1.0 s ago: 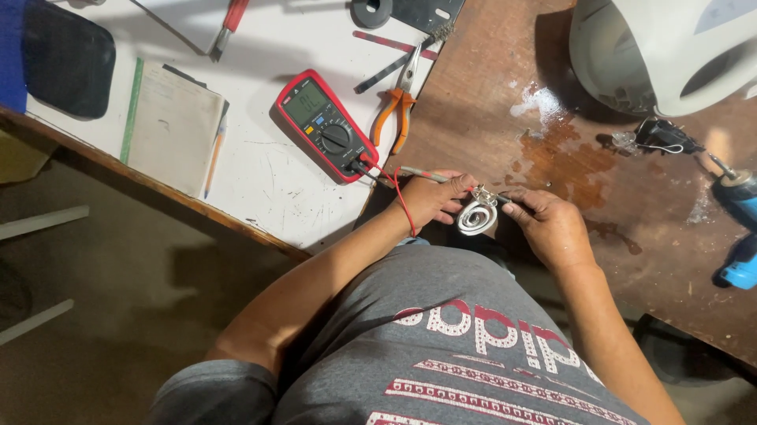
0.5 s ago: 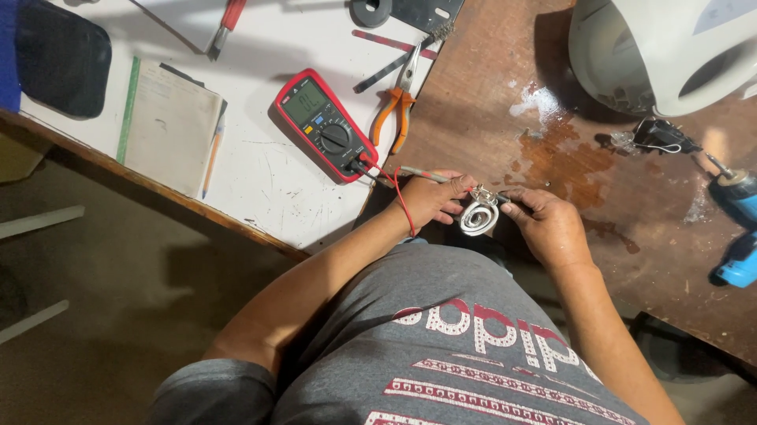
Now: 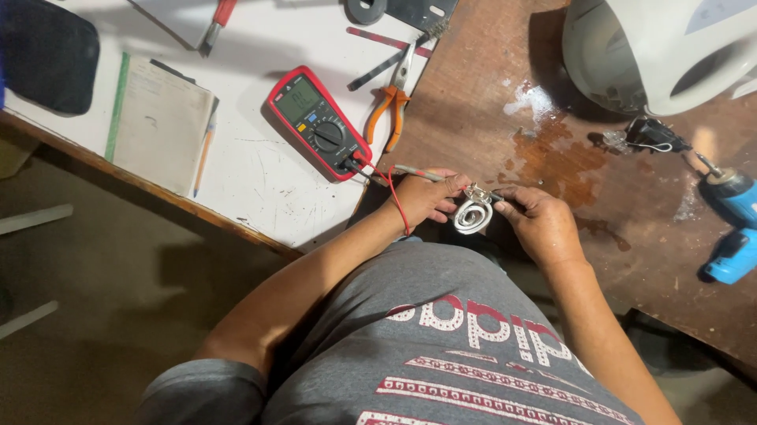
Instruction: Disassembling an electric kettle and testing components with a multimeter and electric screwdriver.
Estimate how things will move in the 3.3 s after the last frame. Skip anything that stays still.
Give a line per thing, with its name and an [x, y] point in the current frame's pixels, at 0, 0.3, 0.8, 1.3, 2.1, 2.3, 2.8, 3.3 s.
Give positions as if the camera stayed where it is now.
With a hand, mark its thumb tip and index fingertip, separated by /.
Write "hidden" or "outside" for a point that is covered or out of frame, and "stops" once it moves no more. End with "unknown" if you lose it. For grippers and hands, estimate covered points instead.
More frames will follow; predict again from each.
coiled metal heating element: [473, 213] [472, 212] [473, 213] [475, 212] [476, 212] [478, 209] [499, 190] [544, 146]
multimeter probe with red lead: [425, 175] [422, 174] [421, 173] [419, 177] [428, 180] [421, 179] [434, 194] [460, 210]
multimeter probe with black lead: [504, 199] [501, 198] [508, 198] [506, 204] [506, 202] [508, 205] [517, 210] [518, 210]
left hand: [471, 171]/[463, 175] [470, 171]/[462, 175] [471, 170]/[466, 176] [465, 168]/[470, 179] [473, 181]/[473, 185] [468, 177]/[475, 187] [488, 203]/[495, 202] [489, 217]/[485, 217]
right hand: [494, 204]/[497, 193] [496, 205]/[498, 193] [500, 205]/[501, 196] [497, 209]/[499, 199] [497, 209]/[499, 198] [500, 211]/[500, 197] [495, 210]/[497, 201] [554, 178]/[524, 164]

